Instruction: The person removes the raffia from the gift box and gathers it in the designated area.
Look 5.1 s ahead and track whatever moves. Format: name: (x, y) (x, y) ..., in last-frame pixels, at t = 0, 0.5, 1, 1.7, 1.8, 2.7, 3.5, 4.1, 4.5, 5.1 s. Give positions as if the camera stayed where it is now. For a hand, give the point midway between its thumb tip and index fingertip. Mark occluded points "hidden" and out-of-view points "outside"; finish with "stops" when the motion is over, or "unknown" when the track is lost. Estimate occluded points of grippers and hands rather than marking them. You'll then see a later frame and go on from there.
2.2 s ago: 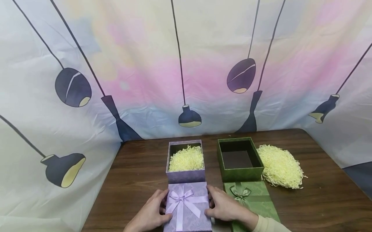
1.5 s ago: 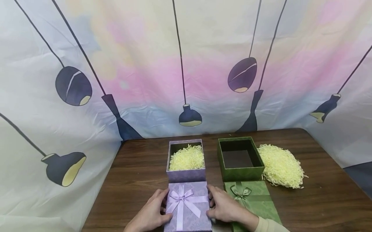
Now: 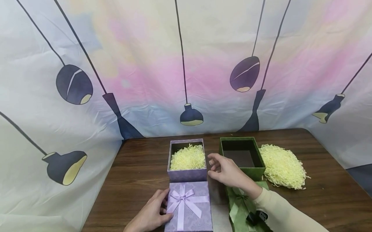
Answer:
left hand: (168, 203) (168, 203) (168, 203) (168, 203) (168, 203) (168, 203) (165, 199) (168, 180) (176, 168) (184, 157)
right hand: (204, 166) (200, 161) (199, 155) stops

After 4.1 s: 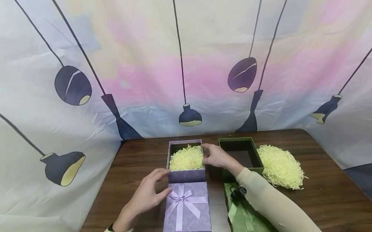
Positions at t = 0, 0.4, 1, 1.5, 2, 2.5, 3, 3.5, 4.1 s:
pale yellow raffia clump: (187, 160) (187, 160) (187, 160) (187, 160) (187, 160) (195, 158) stops
left hand: (166, 181) (174, 169) (182, 157) (185, 153) (188, 154) (192, 159) (192, 162) (184, 169) (185, 170)

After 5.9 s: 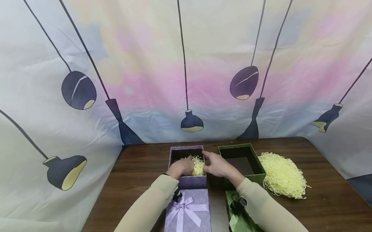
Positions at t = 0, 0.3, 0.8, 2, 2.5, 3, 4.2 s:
pale yellow raffia clump: (197, 167) (197, 167) (197, 167) (194, 163) (191, 158) (184, 151) (157, 148)
left hand: (187, 172) (188, 172) (187, 172) (190, 166) (190, 157) (185, 148) (158, 142)

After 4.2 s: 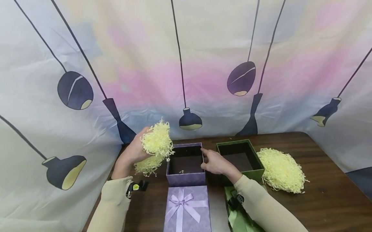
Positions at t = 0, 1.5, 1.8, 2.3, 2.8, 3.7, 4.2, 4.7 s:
pale yellow raffia clump: (155, 147) (150, 166) (150, 168) (152, 170) (155, 171) (157, 174) stops
left hand: (156, 140) (148, 163) (148, 164) (150, 168) (152, 172) (151, 176) stops

